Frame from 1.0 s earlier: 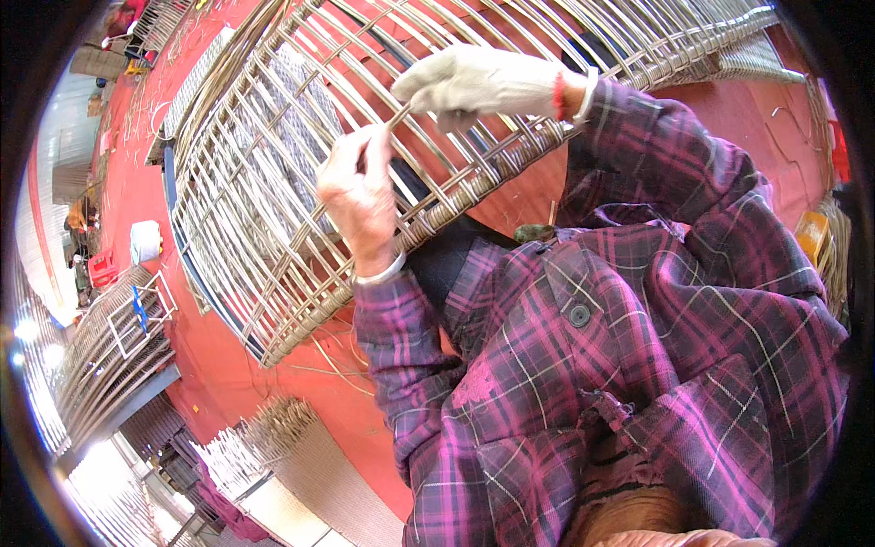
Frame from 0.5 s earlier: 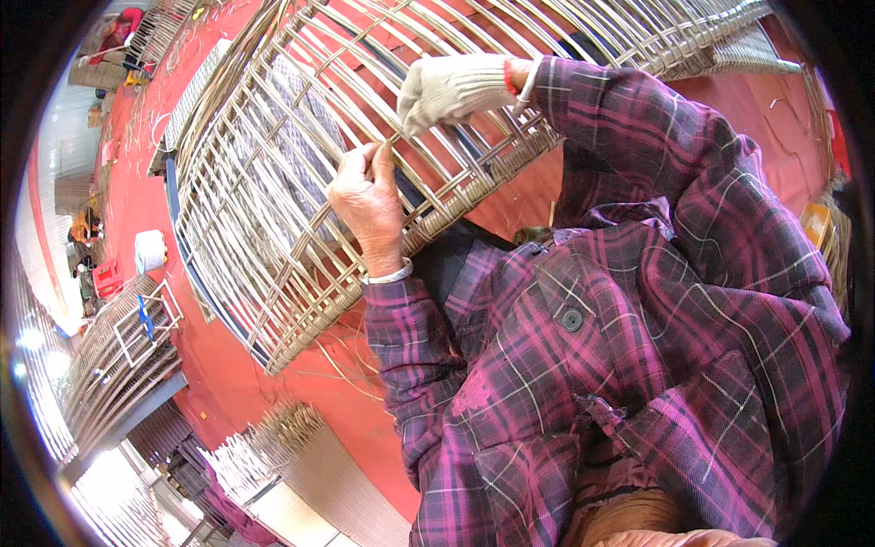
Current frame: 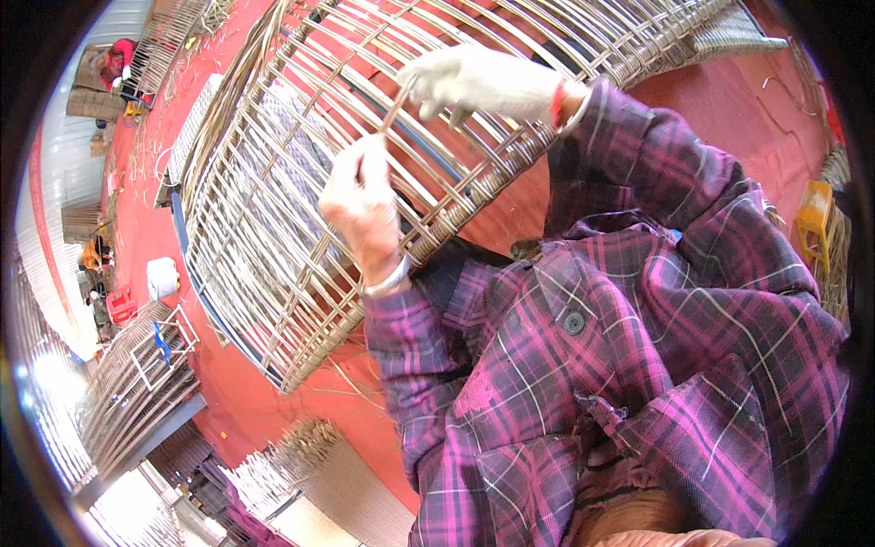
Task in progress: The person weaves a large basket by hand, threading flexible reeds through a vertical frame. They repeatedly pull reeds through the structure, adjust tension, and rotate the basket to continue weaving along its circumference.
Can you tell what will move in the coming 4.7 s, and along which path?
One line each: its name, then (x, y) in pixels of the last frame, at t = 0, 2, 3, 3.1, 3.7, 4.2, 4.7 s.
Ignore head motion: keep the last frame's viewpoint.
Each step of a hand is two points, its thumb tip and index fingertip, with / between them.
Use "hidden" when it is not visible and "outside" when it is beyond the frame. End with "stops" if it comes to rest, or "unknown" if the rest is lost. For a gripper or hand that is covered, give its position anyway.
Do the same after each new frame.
bunch of flat weaving reeds: (394, 109) (476, 43) (486, 12) (456, 25) (541, 5) (489, 25) outside
left hand: (376, 145)/(375, 140) (463, 46)/(459, 41) (475, 21)/(471, 27) (446, 39)/(447, 51) (497, 9)/outside (481, 29)/(475, 38) outside
right hand: (426, 103)/(407, 95) (496, 29)/(478, 32) (510, 7)/outside (493, 42)/(474, 28) outside (520, 27)/(510, 19) outside

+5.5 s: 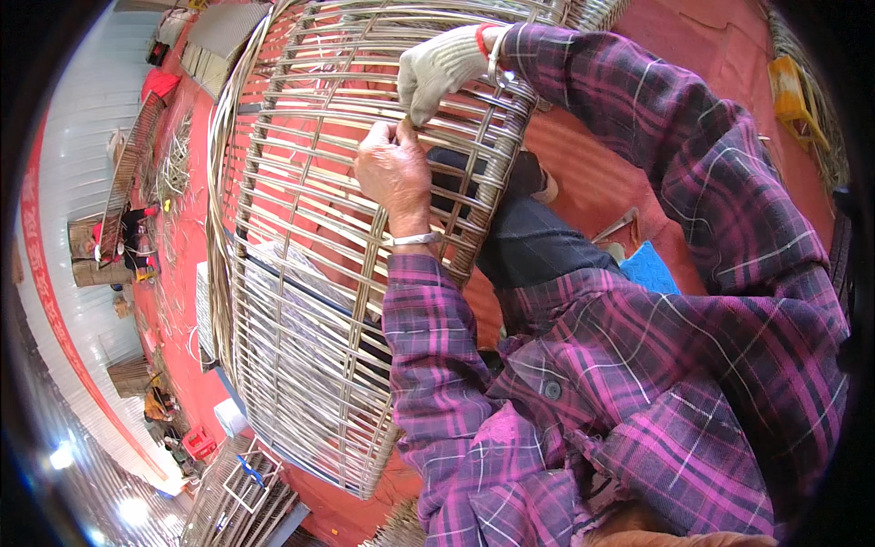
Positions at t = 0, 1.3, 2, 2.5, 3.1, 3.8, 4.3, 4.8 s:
large woven wicker frame: (335, 215) (335, 215) (335, 215) (335, 215) (390, 218) (344, 234) (396, 234) (367, 239)
bunch of flat weaving reeds: (407, 120) (461, 31) (442, 43) (448, 41) (438, 111) (373, 144) (360, 275) (385, 263)
left hand: (406, 118)/(400, 135) (424, 55)/(414, 51) (434, 58)/(426, 71) (455, 44)/(448, 52) (418, 393)/(423, 383) (324, 426)/(320, 415) (298, 435)/(303, 422) (291, 450)/(314, 451)
right hand: (423, 119)/(412, 115) outside (459, 37)/(450, 37) (453, 26)/(446, 28) (439, 81)/(436, 77) (400, 135)/(403, 136) (397, 287)/(400, 271) (433, 212)/(437, 202)

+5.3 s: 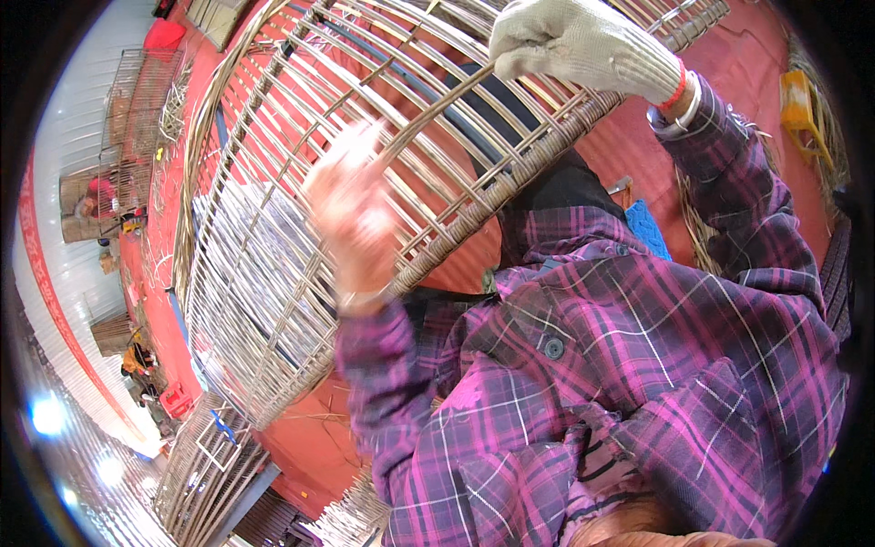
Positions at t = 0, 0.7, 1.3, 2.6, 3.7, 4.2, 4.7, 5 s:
bunch of flat weaving reeds: (431, 112) (395, 152) (431, 102) (453, 113) (471, 49) (521, 28) (509, 41) outside
left hand: (368, 166)/(372, 133) (381, 178)/(376, 178) (434, 106)/(424, 100) (440, 114)/(437, 116) (465, 67)/(467, 69) (494, 45)/(485, 40) (490, 26)/(486, 21) (538, 4)/outside
right hand: (498, 37)/(495, 35) (425, 145)/(420, 130) (443, 102)/(434, 103) (457, 103)/(444, 81) (502, 60)/(490, 46) (552, 13)/(551, 14) (538, 37)/(526, 30) outside

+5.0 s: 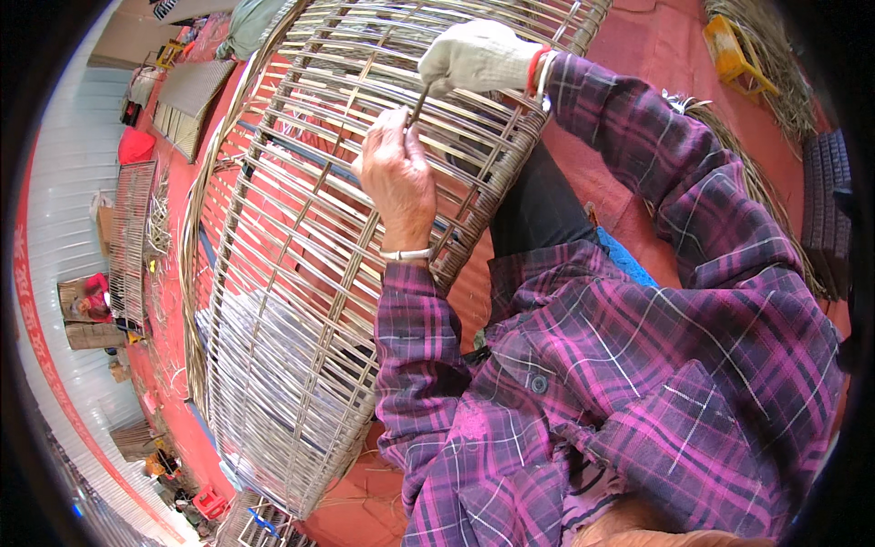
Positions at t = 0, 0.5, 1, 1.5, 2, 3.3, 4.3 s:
bunch of flat weaving reeds: (417, 107) (389, 140) (401, 145) (443, 104) (417, 139) (423, 113) (438, 43)
left hand: (411, 125)/(403, 107) (381, 163)/(384, 161) (405, 139)/(395, 143) (399, 132)/(394, 121) (351, 169)/(354, 159) (414, 130)/(407, 131) (429, 63)/(431, 59)
right hand: (437, 100)/(434, 91) (425, 145)/(419, 138) (421, 150)/(404, 150) (464, 61)/(461, 63) (440, 120)/(418, 108) (449, 97)/(428, 90) (469, 22)/(449, 26)

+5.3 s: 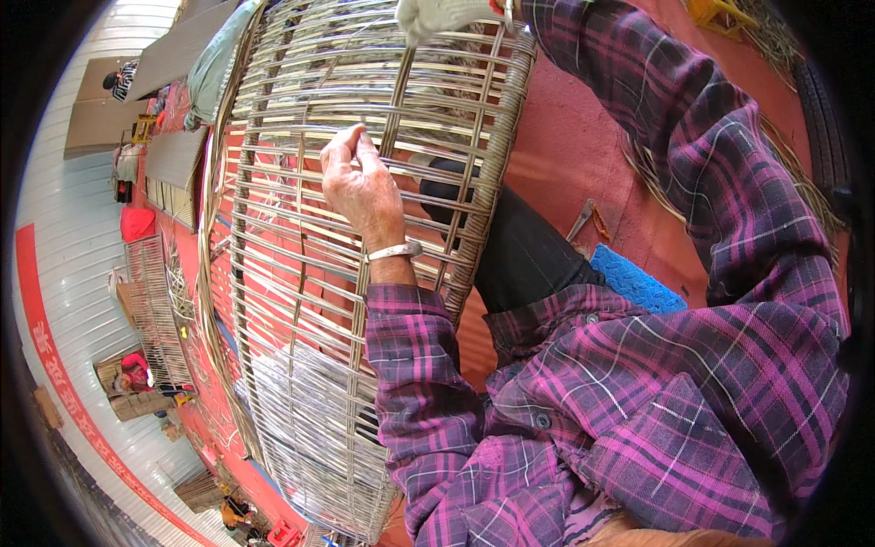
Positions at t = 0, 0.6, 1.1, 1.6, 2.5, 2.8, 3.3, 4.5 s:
bunch of flat weaving reeds: (398, 93) (379, 90) (388, 120) (413, 64) (402, 90) (434, 47) (391, 53) (435, 4)
left hand: (364, 135)/(359, 130) (364, 113)/(371, 120) (385, 126)/(381, 142) (385, 116)/(377, 105) (398, 93)/(395, 108) (384, 86)/(375, 77) (383, 75)/(390, 78) (427, 5)/outside
right hand: (388, 13)/(390, 11) (416, 82)/(390, 68) (403, 122)/(387, 125) (404, 3)/(414, 3) (419, 85)/(407, 84) outside (437, 43)/(428, 42) outside

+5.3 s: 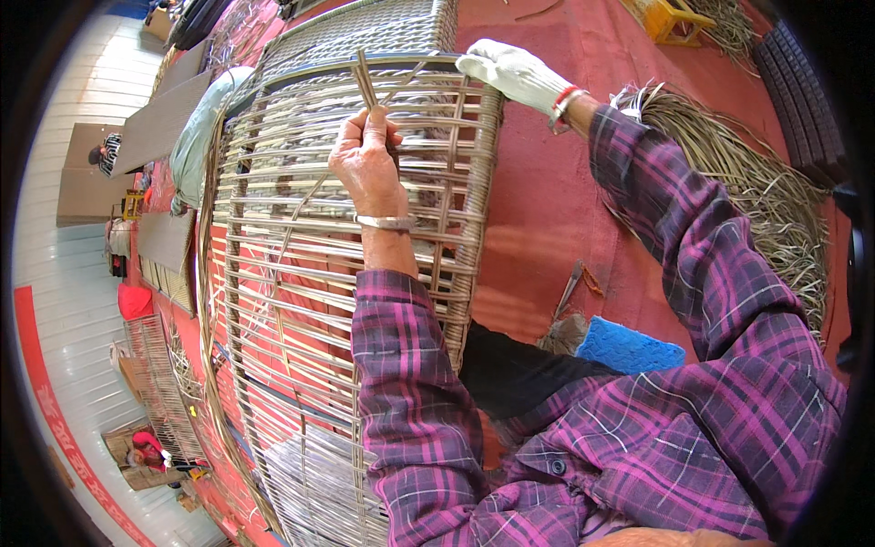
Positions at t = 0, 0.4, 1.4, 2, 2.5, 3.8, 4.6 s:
bunch of flat weaving reeds: (366, 88) (367, 138) (379, 110) (328, 153) (400, 159) (362, 127) (415, 117)
single thin reed: (328, 175) (328, 175) (401, 94) (360, 123) stops
left hand: (377, 105)/(383, 109) (376, 158)/(389, 165) (381, 133)/(392, 142) (343, 170)/(358, 170) (398, 160)/(393, 169) (361, 153)/(371, 151) (409, 120)/(424, 133)
right hand: (460, 63)/(468, 61) (498, 98)/(502, 67) (410, 23)/(412, 25) (409, 139)/(388, 139) (413, 160)/(396, 157) (422, 111)/(403, 104) (436, 119)/(417, 119)

